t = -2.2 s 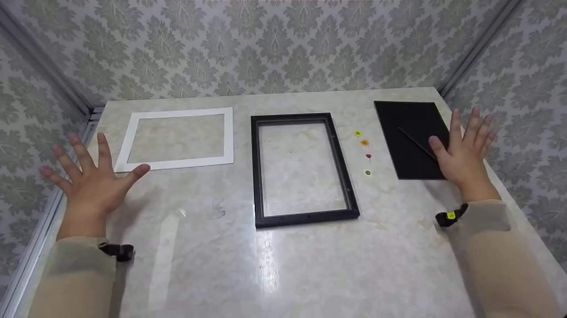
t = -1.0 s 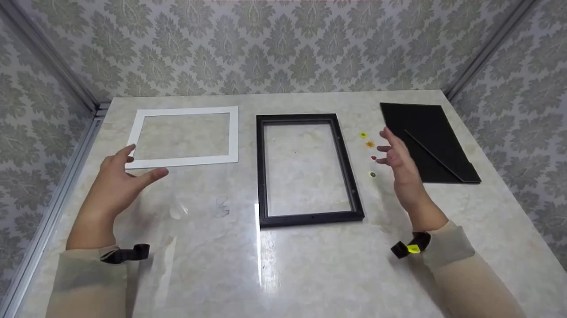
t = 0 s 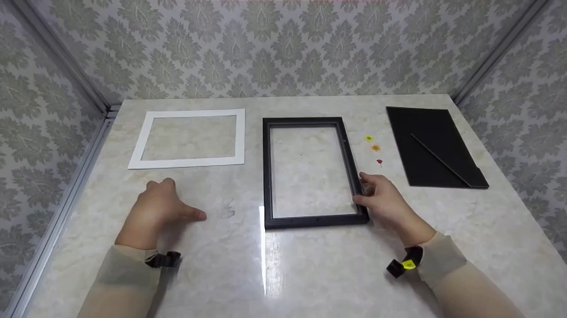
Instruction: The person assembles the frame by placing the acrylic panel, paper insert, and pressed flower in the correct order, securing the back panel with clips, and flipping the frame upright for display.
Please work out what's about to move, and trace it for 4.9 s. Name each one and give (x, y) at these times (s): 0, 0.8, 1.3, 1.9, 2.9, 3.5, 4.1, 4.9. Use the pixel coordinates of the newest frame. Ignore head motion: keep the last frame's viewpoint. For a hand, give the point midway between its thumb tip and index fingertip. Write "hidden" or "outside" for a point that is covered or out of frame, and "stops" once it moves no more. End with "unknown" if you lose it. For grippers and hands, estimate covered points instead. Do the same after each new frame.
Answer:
clear acrylic sheet: (191, 226) (191, 225) (190, 223) (186, 219) (188, 217) (202, 161) (273, 165) (305, 168)
left hand: (186, 202) (185, 198) (178, 206) (169, 199) (143, 162) (151, 137) (214, 124) (253, 132)

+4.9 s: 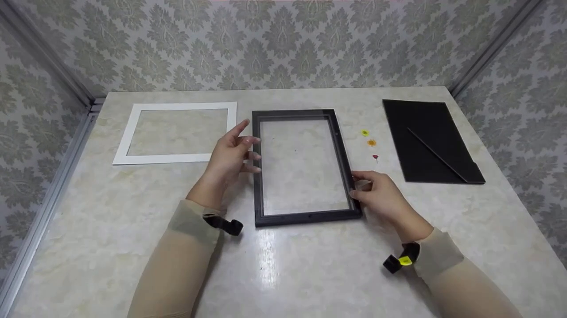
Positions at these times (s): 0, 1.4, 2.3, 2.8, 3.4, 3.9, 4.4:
left hand: (245, 127) (258, 138) (258, 148) (249, 139) (145, 128) (136, 159) (117, 146)

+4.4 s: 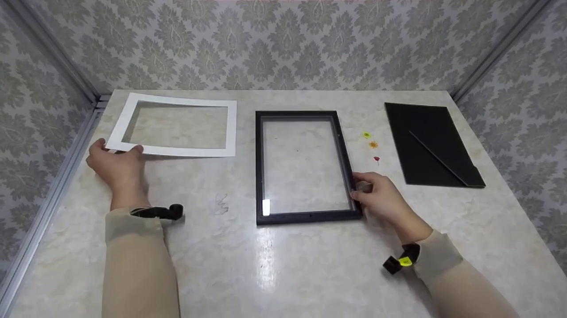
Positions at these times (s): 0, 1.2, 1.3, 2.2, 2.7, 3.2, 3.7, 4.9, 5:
white paper mat insert: (175, 126) (176, 120) (177, 116) (211, 116) (240, 126) (273, 143) (295, 158) (304, 164) (305, 163)
left hand: (122, 142) (112, 135) (113, 134) (144, 120) (175, 116) (214, 111) (246, 112) (261, 137) (260, 137)

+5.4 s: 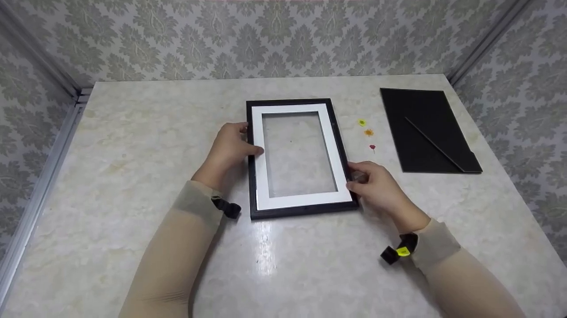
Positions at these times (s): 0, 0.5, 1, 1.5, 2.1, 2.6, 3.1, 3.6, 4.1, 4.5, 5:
right hand: (341, 172) (342, 172) (359, 159) (373, 156) (365, 159) (368, 160) (367, 160) (366, 160) (367, 159) (369, 157) (360, 152)

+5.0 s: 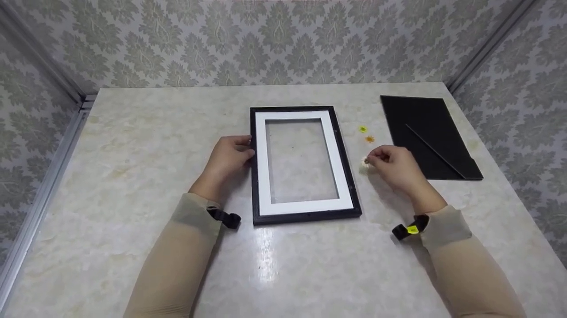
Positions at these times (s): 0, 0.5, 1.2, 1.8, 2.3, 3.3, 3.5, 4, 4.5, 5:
white pressed flower: (367, 162) (325, 145) (309, 129) (311, 137) stops
right hand: (361, 158) (322, 141) (306, 127) (306, 131) (331, 123) (370, 158) stops

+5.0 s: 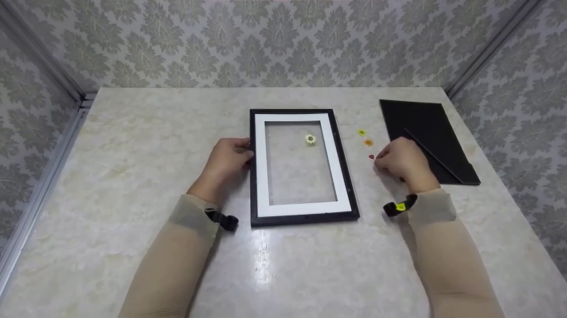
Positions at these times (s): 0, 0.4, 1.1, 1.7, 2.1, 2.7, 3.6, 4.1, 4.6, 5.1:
red pressed flower: (371, 156) (371, 156) (371, 156) (370, 159) (371, 161) (373, 158) (328, 132) (285, 139) (280, 143) (280, 143)
right hand: (372, 163) (375, 165) (374, 164) (371, 163) (371, 164) (373, 163) (329, 139) (285, 143) (281, 147) (294, 143)

